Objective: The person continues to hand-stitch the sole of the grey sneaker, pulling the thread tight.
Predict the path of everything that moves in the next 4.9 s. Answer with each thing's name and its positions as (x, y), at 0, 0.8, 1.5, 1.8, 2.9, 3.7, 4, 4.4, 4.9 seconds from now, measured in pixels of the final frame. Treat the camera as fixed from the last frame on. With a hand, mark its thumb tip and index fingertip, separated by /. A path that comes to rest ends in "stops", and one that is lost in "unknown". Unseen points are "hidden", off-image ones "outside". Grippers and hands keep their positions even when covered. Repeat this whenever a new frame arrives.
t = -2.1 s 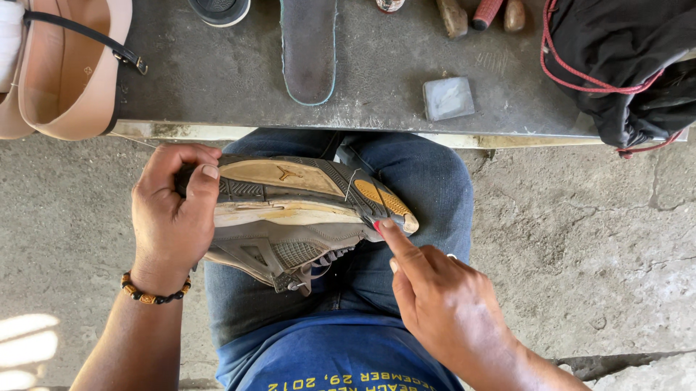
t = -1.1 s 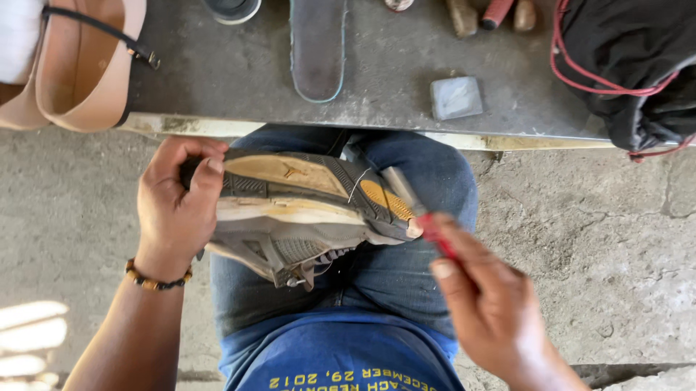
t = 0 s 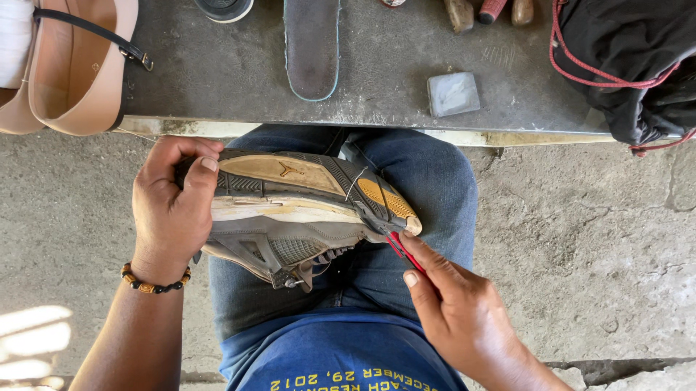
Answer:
grey sneaker: (297, 214) (294, 210) (303, 240) (313, 224) (307, 217) stops
red utility knife: (400, 248) (431, 190) (449, 29) (410, 6) (399, 46) stops
wooden-handled stitching awl: (459, 14) (459, 14) (459, 14) (459, 14) (396, 272) (426, 287) (425, 287) (413, 275) (378, 274)
left hand: (205, 168)/(214, 165) (207, 162)/(215, 159) (267, 154)/(272, 156) (326, 107)/(318, 108) (332, 297)/(338, 265) (311, 290)/(329, 233) (312, 290)/(330, 234) (333, 306)/(336, 293) (343, 301)/(348, 285)
right hand: (411, 287)/(408, 243) (416, 242)/(407, 213) (446, 86)/(452, 30) (386, 45)/(406, 18) (394, 289)/(386, 273) (421, 305)/(402, 277) (421, 305)/(399, 278) (424, 296)/(394, 271) (399, 298)/(368, 276)

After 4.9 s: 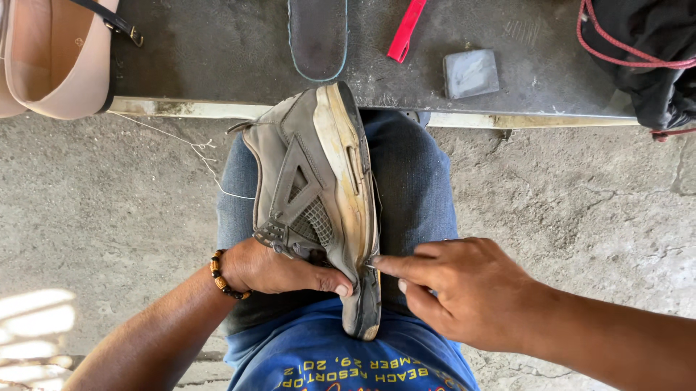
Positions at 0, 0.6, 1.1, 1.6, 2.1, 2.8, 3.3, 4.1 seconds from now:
grey sneaker: (318, 206) (317, 202) (326, 204) (332, 215) (341, 219) (340, 221) (337, 220) (328, 222)
wooden-handled stitching awl: (391, 272) (379, 266) (412, 257) (439, 270) (447, 266) (445, 268) (441, 275) (422, 270)
white stitching thread: (202, 155) (202, 155) (202, 155) (202, 155) (219, 150) (234, 182) (204, 149) (210, 166)
left hand: (352, 296)/(356, 278) (349, 284)/(355, 254) (329, 282)/(346, 226) (296, 203)/(317, 188) (187, 147)/(207, 150) (217, 181)/(229, 194) (304, 246)/(305, 245) (304, 254)/(322, 241)
right hand: (409, 292)/(377, 269) (386, 278)/(368, 261) (419, 270)/(396, 255) (425, 281)/(414, 266) (433, 279)/(420, 268) (429, 282)/(418, 269) (427, 286)/(416, 269) (402, 286)/(429, 286)

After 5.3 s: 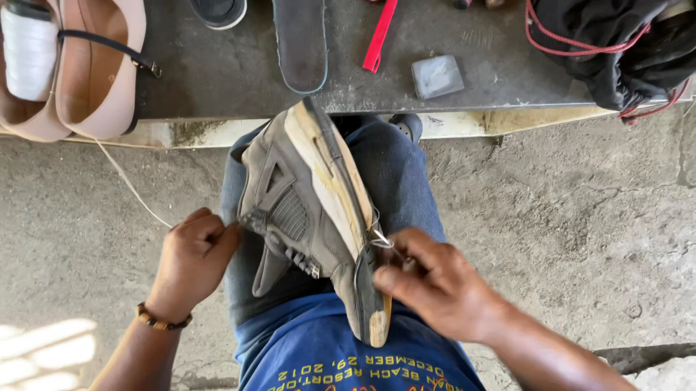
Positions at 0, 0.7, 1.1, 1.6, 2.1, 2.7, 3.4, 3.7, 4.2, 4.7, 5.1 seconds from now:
grey sneaker: (313, 215) (315, 213) (314, 212) (313, 211) (316, 210) (312, 213) (302, 199) stops
wooden-handled stitching awl: (405, 260) (412, 227) (416, 244) (544, 264) (458, 278) (387, 251) (402, 248) (431, 232) (399, 262) (389, 257) (372, 258)
white stitching thread: (152, 211) (175, 203) (186, 198) (182, 197) (181, 193) (167, 192) (216, 188) stops
left hand: (236, 235)/(213, 260) (242, 239)/(212, 263) (241, 241)/(208, 264) (237, 241)/(208, 261) (255, 248)/(256, 253) (237, 230)/(203, 253) (312, 280)/(335, 248) (314, 270)/(326, 255) (306, 267)/(318, 254) (311, 269)/(330, 254) (317, 266)/(328, 257)
right hand: (380, 281)/(391, 281) (407, 241)/(394, 227) (405, 252)/(392, 245) (538, 265)/(514, 277) (448, 263)/(460, 291) (358, 274)/(402, 273) (399, 254)/(392, 245) (436, 262)/(422, 251) (409, 283)/(388, 257) (412, 277)/(386, 255) (394, 273)/(370, 254)

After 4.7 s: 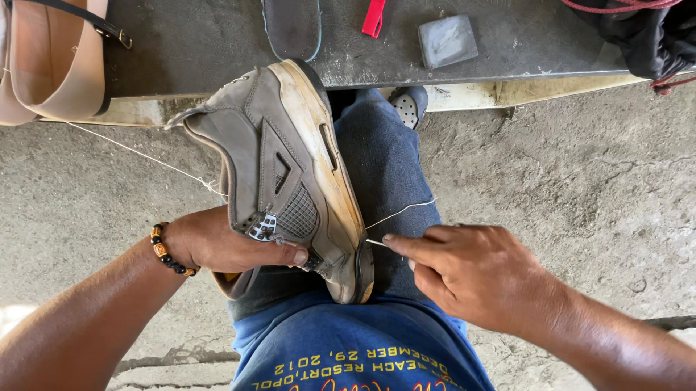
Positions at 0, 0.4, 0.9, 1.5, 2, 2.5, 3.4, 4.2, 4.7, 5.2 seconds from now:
wooden-handled stitching awl: (391, 247) (373, 247) (419, 287) (403, 252) (391, 242) (374, 248) (353, 248) (395, 247) (367, 248) (351, 244)
left hand: (306, 264)/(327, 246) (314, 259)/(326, 248) (314, 270)/(324, 256) (302, 286)/(338, 252) (315, 295)/(352, 262) (316, 293)/(347, 258) (301, 286)/(329, 260) (295, 293)/(339, 260) (289, 280)/(338, 245) (299, 278)/(328, 257)
right hand: (417, 268)/(388, 245) (397, 264)/(371, 244) (433, 297)/(404, 273) (418, 275)/(393, 248) (417, 267)/(392, 241) (391, 260)/(366, 244) (370, 271)/(358, 255) (410, 267)/(385, 245) (377, 269)/(359, 257) (369, 271)/(362, 260)

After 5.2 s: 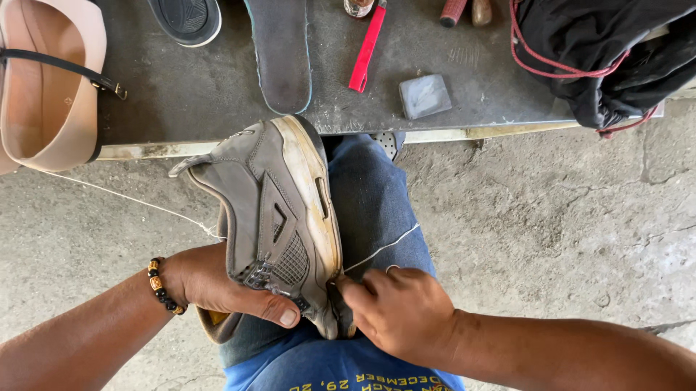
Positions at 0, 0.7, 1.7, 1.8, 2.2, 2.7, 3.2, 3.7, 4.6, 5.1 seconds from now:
grey sneaker: (278, 226) (313, 245) (308, 247) (307, 246) (286, 245) (271, 242) (277, 242) (261, 236) (262, 242) (276, 247)
wooden-handled stitching awl: (339, 283) (412, 268) (399, 276) (395, 276) (380, 278) (371, 274) (407, 258) (448, 281) (387, 267) (469, 281)
white stitching thread: (198, 224) (165, 223) (185, 207) (187, 206) (187, 218) (121, 195) (383, 261) (399, 279) (361, 271) (138, 267)
left hand: (293, 326)/(319, 301) (161, 217)/(157, 224) (298, 176)/(314, 180) (307, 174)/(322, 178) (275, 214)/(290, 213) (255, 235)/(271, 230) (264, 240)/(276, 232) (262, 267)/(275, 255) (174, 272)/(142, 305) (150, 312)/(156, 321)
right hand: (358, 310)/(351, 299) (405, 283)/(395, 269) (397, 288)/(398, 286) (396, 289)/(399, 288) (387, 286)/(393, 280) (381, 286)/(394, 284) (374, 281)/(417, 273) (445, 293)/(444, 315) (391, 275)/(376, 266) (466, 286)/(437, 265)

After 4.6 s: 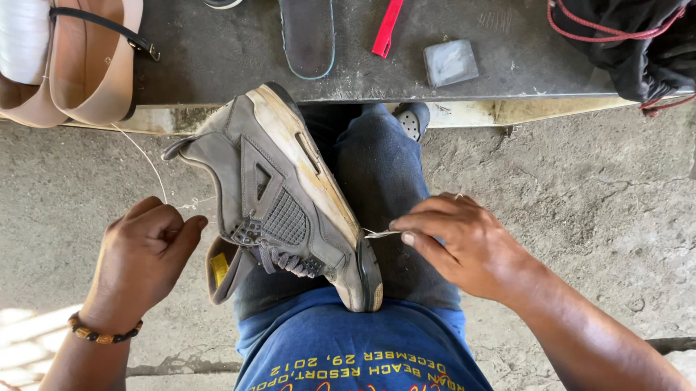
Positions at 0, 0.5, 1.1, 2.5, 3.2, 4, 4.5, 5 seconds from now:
grey sneaker: (283, 201) (295, 197) (290, 197) (298, 201) (304, 201) (303, 202) (298, 207) (290, 204)
wooden-handled stitching awl: (405, 231) (489, 239) (393, 223) (408, 256) (387, 250) (405, 252) (408, 251) (386, 256)
white stitching thread: (378, 234) (167, 195) (163, 194) (207, 186) stops
left hand: (201, 227)/(171, 253) (177, 253)/(182, 263) (241, 250)/(242, 248) (299, 299)/(319, 278) (306, 307)/(351, 265) (307, 298)/(340, 266) (307, 301)/(339, 258) (299, 304)/(340, 268)
right hand: (409, 240)/(394, 230) (485, 244)/(456, 224) (368, 266)/(394, 226) (422, 278)/(400, 248) (413, 273)/(387, 249) (421, 268)/(387, 252) (427, 257)/(397, 255) (396, 272)/(400, 269)

